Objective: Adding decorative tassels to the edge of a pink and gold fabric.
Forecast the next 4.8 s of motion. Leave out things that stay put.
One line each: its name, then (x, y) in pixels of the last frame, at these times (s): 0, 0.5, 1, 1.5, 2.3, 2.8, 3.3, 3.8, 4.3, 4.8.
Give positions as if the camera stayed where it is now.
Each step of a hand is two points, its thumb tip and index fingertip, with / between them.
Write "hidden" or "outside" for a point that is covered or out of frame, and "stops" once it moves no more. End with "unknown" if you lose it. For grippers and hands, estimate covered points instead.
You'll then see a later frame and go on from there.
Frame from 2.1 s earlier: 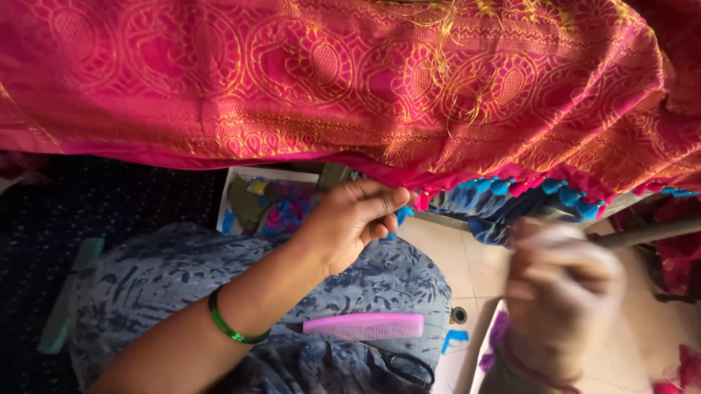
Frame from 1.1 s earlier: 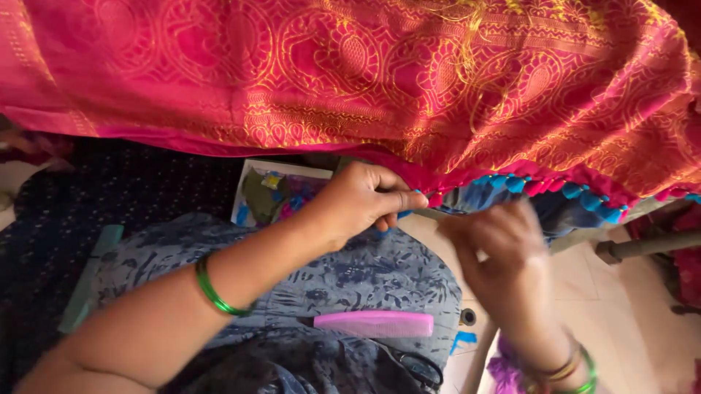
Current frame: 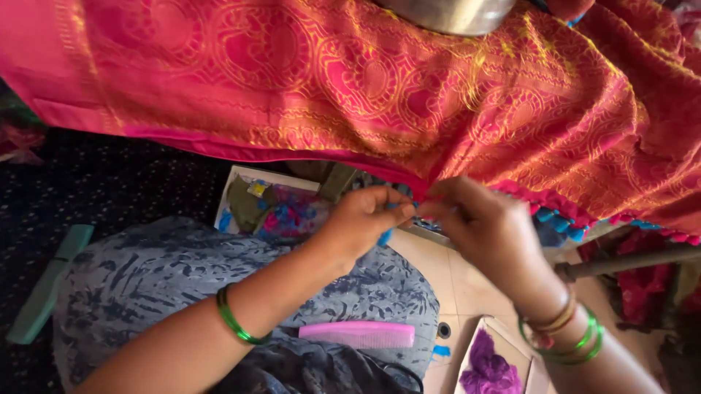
blue thread bundle with needle: (387, 232) (411, 202) (394, 193) (409, 213) (428, 211) (408, 223) (419, 220) (434, 202) (428, 205) (436, 212)
left hand: (408, 211)/(406, 207) (404, 205)/(404, 200) (403, 204)/(399, 193) (401, 218)/(402, 211) (413, 219)/(411, 212) (406, 198)/(397, 207) (408, 215)/(400, 207) (418, 219)/(412, 215) (416, 222)/(415, 216) (408, 211)/(406, 209)
right hand: (425, 203)/(433, 192) (445, 233)/(431, 220) (421, 188)/(412, 175) (446, 242)/(431, 235) (431, 216)/(430, 215) (421, 210)/(418, 212) (419, 208)/(417, 211) (420, 209)/(425, 209) (444, 210)/(437, 202) (426, 219)/(417, 199)

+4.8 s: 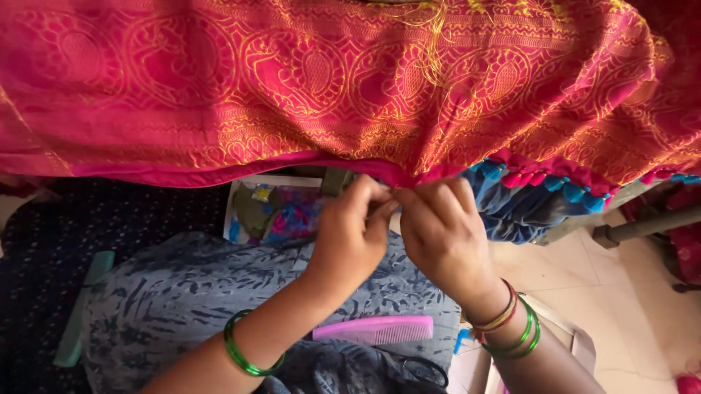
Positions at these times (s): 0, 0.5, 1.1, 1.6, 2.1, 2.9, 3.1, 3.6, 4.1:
blue thread bundle with needle: (409, 204) (418, 210) (396, 219) stops
thin gold thread: hidden hidden (420, 203) (410, 197) (405, 198) (413, 202) (415, 202) (420, 205) (410, 200)
left hand: (395, 202)/(391, 201) (402, 222)/(405, 219) (405, 202)/(432, 179) (395, 197)/(392, 191) (388, 194)/(379, 198) (400, 195)/(397, 195) (401, 199)/(393, 194) (402, 208)/(394, 206) (380, 186)/(371, 191)
right hand: (410, 210)/(395, 190) (437, 184)/(435, 183) (425, 220)/(425, 215) (439, 203)/(431, 193) (446, 217)/(430, 203) (416, 191)/(408, 183) (417, 198)/(409, 187) (429, 210)/(429, 204) (428, 206)/(437, 208)

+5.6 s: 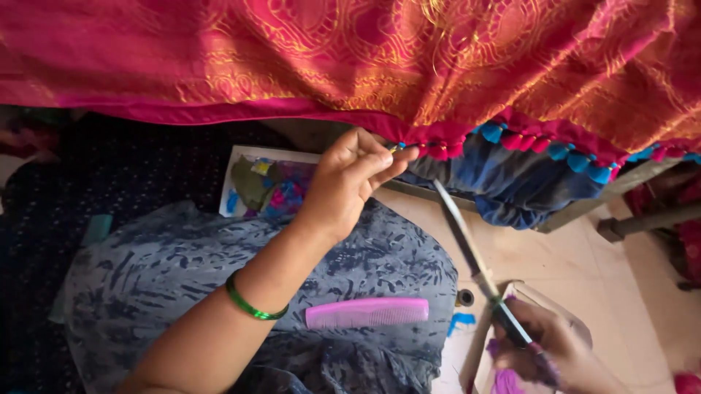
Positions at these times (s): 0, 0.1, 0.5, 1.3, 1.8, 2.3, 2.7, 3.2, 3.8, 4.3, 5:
black-handled scissors: (491, 293) (492, 282) (464, 253) (481, 201) (447, 185) (451, 212) (369, 322) stops
blue thread bundle with needle: (399, 147) (393, 146) (385, 152) (367, 176) (362, 188) (338, 193) (319, 192) (281, 181) (397, 229) (365, 194) (328, 191)
thin gold thread: (392, 151) (386, 156) (381, 167) hidden hidden hidden hidden hidden hidden hidden hidden
left hand: (386, 158)/(379, 158) (380, 160)/(372, 161) (369, 171)/(364, 173) (386, 163)/(397, 169) (385, 169)/(394, 173) (360, 170)/(368, 174) (331, 163)/(348, 164) (274, 152)/(288, 149) (382, 133)/(396, 137) (365, 140)/(370, 144) (360, 144)/(368, 166)
right hand: (495, 359)/(495, 335) (507, 350)/(506, 330) (483, 309)/(487, 303) (495, 260)/(527, 230) (453, 243)/(483, 201) (469, 264)/(495, 239) (376, 277)/(362, 261) (334, 211)/(327, 218) (414, 216)/(422, 217) (391, 166)/(385, 162) (367, 164)/(363, 160)

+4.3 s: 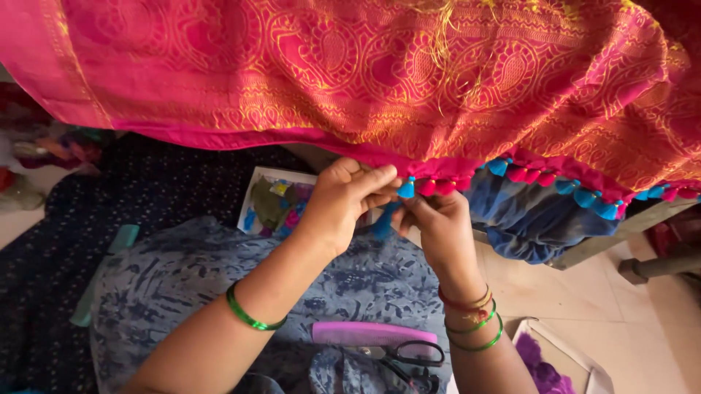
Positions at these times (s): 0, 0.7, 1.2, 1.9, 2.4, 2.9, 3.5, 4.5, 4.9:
pink plastic comb: (375, 333) (375, 333) (375, 333) (375, 333) (375, 333) (375, 333) (375, 333) (444, 228) (458, 193)
blue thread bundle with needle: (384, 222) (365, 221) (388, 211) (406, 180) (409, 213) (386, 200) (385, 197) (387, 201) (382, 203)
left hand: (386, 170)/(391, 174) (381, 173)/(388, 195) (401, 177)/(403, 198) (397, 165)/(412, 183) (400, 187)/(406, 177) (383, 198)/(394, 204) (395, 182)/(399, 178) (400, 175)/(404, 186) (401, 172)/(403, 183)
right hand: (409, 195)/(404, 191) (386, 192)/(383, 188) (427, 177)/(430, 176) (484, 138)/(490, 141) (461, 234)/(458, 230) (412, 173)/(394, 191) (382, 300)/(377, 295) (458, 230)/(428, 208) (461, 221)/(433, 203)

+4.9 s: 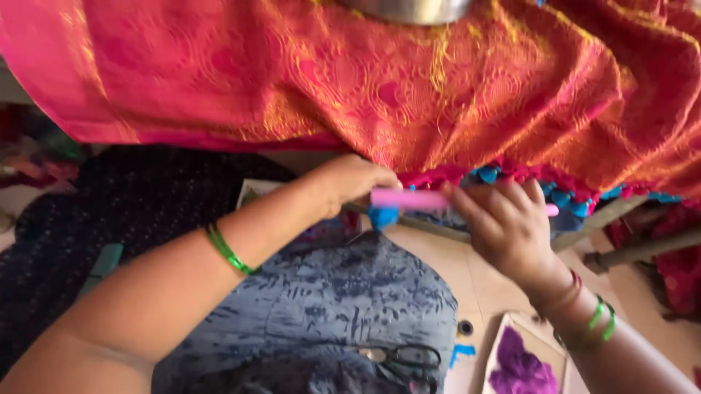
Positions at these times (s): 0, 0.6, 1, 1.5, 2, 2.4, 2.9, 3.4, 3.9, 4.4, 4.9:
pink plastic comb: (460, 202) (449, 260) (386, 277) stops
black-handled scissors: (383, 356) (383, 356) (379, 363) (438, 376) (492, 275) (409, 371) (378, 347) stops
left hand: (399, 185)/(401, 196) (403, 188)/(403, 194) (408, 185)/(410, 180) (418, 200)/(415, 189) (416, 209)/(421, 186) (407, 196)/(406, 192) (385, 214)/(388, 217) (394, 197)/(395, 200) (395, 202)/(397, 204) (398, 204)/(401, 211) (401, 210)/(400, 218)
right hand: (461, 229)/(436, 213) (450, 276)/(430, 255) (405, 362)/(393, 346) outside/(458, 392) (507, 328)/(528, 313) (439, 392)/(427, 361) (403, 183)/(391, 175) (400, 204)/(402, 198) (397, 212)/(385, 217) (429, 189)/(450, 185) (435, 208)/(430, 206)

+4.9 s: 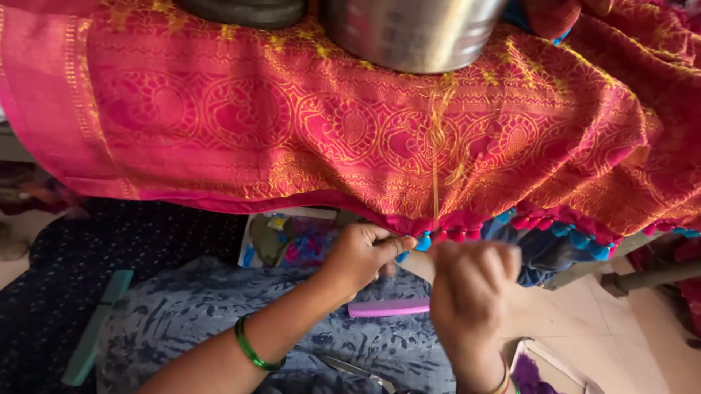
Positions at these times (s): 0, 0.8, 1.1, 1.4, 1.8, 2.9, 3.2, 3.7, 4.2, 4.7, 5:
blue thread bundle with needle: (402, 256) (403, 250) (403, 247) (399, 249) (402, 264) (411, 236) (387, 240) (388, 231) (412, 240) (398, 235) (391, 232)
thin gold thread: (435, 197) (402, 232) (393, 242) (411, 277) (421, 246) (421, 246) (419, 246) (417, 247) (414, 248) hidden hidden
left hand: (412, 242)/(411, 249) (406, 236)/(417, 241) (402, 232)/(413, 237) (399, 231)/(409, 237) (416, 249)/(411, 256) (406, 241)/(411, 237) (407, 242)/(408, 235) (401, 233)/(403, 230) (401, 239)/(405, 232) (392, 234)/(393, 227) (403, 236)/(400, 232)
right hand: (449, 250)/(443, 249) (404, 283)/(397, 242) (410, 298)/(416, 254) (433, 302)/(434, 286) (437, 242)/(432, 234) (436, 245)/(432, 237) (436, 252)/(418, 243) (420, 217)/(414, 204) (438, 266)/(424, 259) (402, 215)/(395, 210) (422, 236)/(423, 230)

